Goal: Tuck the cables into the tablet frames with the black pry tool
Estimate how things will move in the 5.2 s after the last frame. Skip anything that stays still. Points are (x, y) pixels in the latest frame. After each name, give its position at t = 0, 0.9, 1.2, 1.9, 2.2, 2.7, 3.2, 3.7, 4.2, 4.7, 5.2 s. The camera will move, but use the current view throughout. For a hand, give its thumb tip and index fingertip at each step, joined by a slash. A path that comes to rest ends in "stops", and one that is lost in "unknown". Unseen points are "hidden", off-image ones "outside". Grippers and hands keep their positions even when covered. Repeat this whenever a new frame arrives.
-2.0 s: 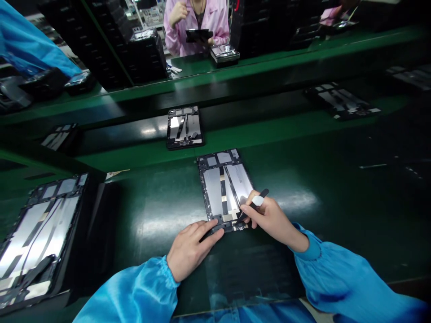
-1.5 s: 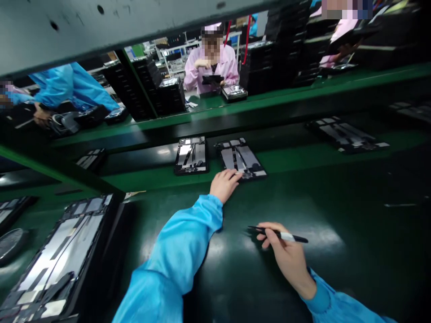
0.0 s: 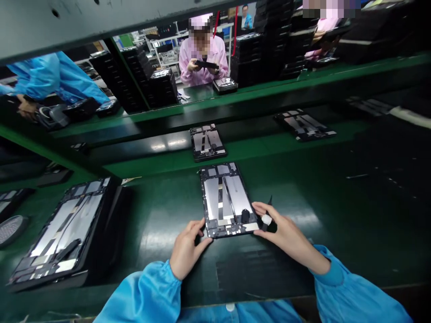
black pry tool with white tape: (267, 219) (233, 235) (232, 232) (228, 230) (229, 230) (254, 229) (251, 235) (245, 240) (245, 240) (234, 243) (232, 206)
left hand: (206, 237)/(206, 218) (216, 235)/(218, 236) (217, 236)/(217, 230) (211, 240)/(217, 234) (207, 243)/(216, 235) (209, 242)/(218, 233) (209, 242)/(219, 233) (206, 245)/(215, 235) (211, 272)/(220, 266) (211, 274)/(222, 270) (209, 243)/(215, 238)
right hand: (256, 230)/(252, 204) (225, 231)/(213, 226) (224, 229)/(214, 222) (230, 233)/(213, 219) (227, 232)/(214, 219) (237, 226)/(225, 220) (236, 231)/(234, 234) (230, 238)/(225, 238) (228, 243)/(230, 247) (221, 247)/(226, 253) (217, 215)/(224, 217)

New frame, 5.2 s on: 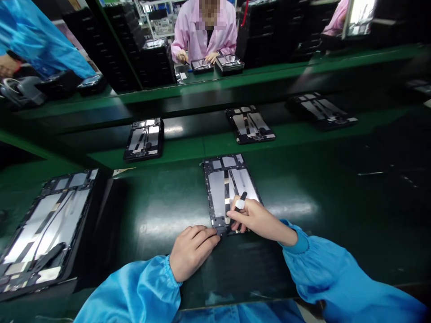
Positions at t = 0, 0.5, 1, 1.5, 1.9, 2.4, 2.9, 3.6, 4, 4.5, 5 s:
black pry tool with white tape: (240, 204) (239, 204) (251, 203) (254, 208) (253, 208) (266, 206) (234, 184) (231, 144) (264, 208) (253, 237) (234, 235)
open tablet frame with cables: (230, 192) (231, 191) (230, 190) (233, 190) (236, 187) (236, 187) (180, 176) (137, 135) stops
open tablet frame with cables: (250, 125) (250, 125) (250, 125) (250, 125) (250, 125) (250, 125) (250, 125) (205, 131) (225, 188) (228, 196) (228, 194)
left hand: (214, 242)/(220, 237) (214, 242)/(220, 237) (213, 243)/(223, 234) (212, 240)/(224, 233) (212, 239)/(225, 231) (215, 240)/(226, 232) (194, 203)/(195, 192) (190, 152)/(189, 140) (210, 219)/(204, 196) (227, 246)/(230, 237) (219, 237)/(219, 237)
right hand: (224, 213)/(230, 215) (224, 214)/(230, 217) (234, 209)/(239, 215) (239, 212)/(243, 219) (239, 213)/(243, 220) (249, 203)/(252, 211) (221, 179)/(214, 178) (225, 143)/(225, 136) (253, 217)/(250, 190) (245, 229)/(233, 219) (224, 234)/(215, 225)

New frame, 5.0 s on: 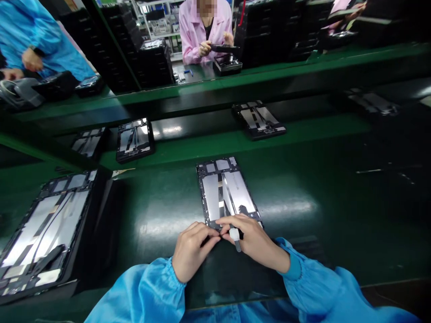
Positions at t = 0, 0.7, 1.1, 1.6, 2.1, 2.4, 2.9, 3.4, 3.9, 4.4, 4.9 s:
black pry tool with white tape: (234, 234) (232, 237) (253, 236) (249, 241) (258, 238) (248, 246) (245, 248) (252, 216) (230, 206) (230, 206) (235, 204)
left hand: (219, 236)/(219, 237) (206, 245)/(217, 236) (208, 245)/(219, 234) (208, 245)/(218, 234) (206, 246)/(218, 237) (207, 244)/(217, 237) (214, 286)/(227, 280) (213, 269)/(222, 262) (210, 246)/(215, 241) (209, 246)/(215, 240) (206, 247)/(218, 238)
right hand: (224, 233)/(214, 225) (229, 233)/(213, 225) (235, 231)/(223, 222) (235, 236)/(231, 237) (241, 235)/(234, 233) (233, 244)/(226, 244) (230, 254)/(234, 258) (231, 225)/(237, 230) (216, 218)/(223, 218) (217, 219)/(222, 220) (222, 214)/(227, 217)

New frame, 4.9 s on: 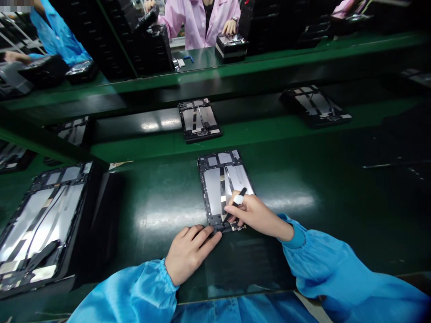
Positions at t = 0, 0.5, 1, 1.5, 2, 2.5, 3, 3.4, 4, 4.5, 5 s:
black pry tool with white tape: (238, 199) (251, 206) (249, 206) (253, 204) (263, 197) (254, 190) (274, 186) (277, 218) (240, 228) (239, 231) (237, 232)
open tablet frame with cables: (225, 188) (227, 190) (228, 189) (229, 189) (232, 123) (213, 114) stops
open tablet frame with cables: (199, 119) (199, 119) (199, 119) (199, 119) (199, 119) (168, 120) (217, 189) (242, 198) (240, 195) (236, 189) (235, 187)
left hand: (208, 242)/(219, 233) (209, 239)/(220, 233) (209, 238)/(221, 229) (211, 240)/(221, 230) (229, 149)/(228, 145) (153, 123)/(147, 123) (186, 183)/(180, 181) (205, 235)/(206, 211) (218, 224)/(221, 224) (218, 231)/(219, 234) (209, 240)/(219, 231)
right hand: (225, 209)/(230, 212) (236, 212)/(239, 219) (234, 210)/(238, 219) (237, 208)/(243, 215) (250, 193)/(243, 194) (244, 185)/(234, 184) (265, 176)/(254, 169) (262, 228)/(261, 198) (227, 224)/(218, 216) stops

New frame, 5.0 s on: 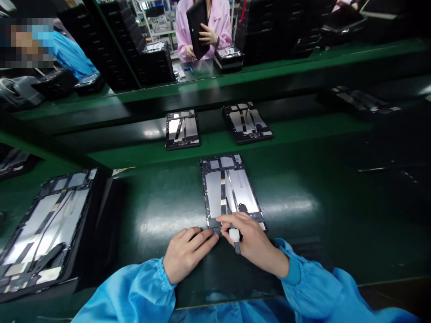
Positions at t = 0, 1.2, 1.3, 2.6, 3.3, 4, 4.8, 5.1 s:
black pry tool with white tape: (234, 235) (261, 237) (251, 243) (250, 241) (235, 206) (235, 207) (234, 207) (248, 203)
left hand: (207, 244)/(217, 235) (207, 245)/(220, 235) (207, 246)/(219, 235) (218, 274)/(229, 271) (208, 243)/(215, 238) (208, 242)/(215, 237) stops
right hand: (225, 229)/(215, 222) (242, 231)/(237, 232) (236, 238)/(229, 236) (233, 243)/(237, 251) (220, 215)/(224, 217) (220, 215)/(224, 216) (219, 215)/(224, 217) (230, 210)/(234, 216)

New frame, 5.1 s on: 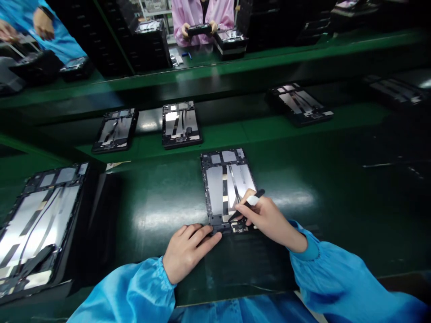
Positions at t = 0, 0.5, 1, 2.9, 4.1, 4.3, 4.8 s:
black pry tool with white tape: (251, 200) (253, 208) (252, 207) (275, 192) (241, 224) (241, 224) (238, 226)
open tablet frame with cables: (229, 189) (232, 189) (234, 187) (191, 118) stops
open tablet frame with cables: (181, 124) (181, 124) (181, 124) hidden (236, 186) stops
right hand: (232, 207)/(237, 213) (237, 212)/(241, 220) (237, 212)/(240, 219) (264, 185)/(253, 173) (231, 224)/(221, 218) stops

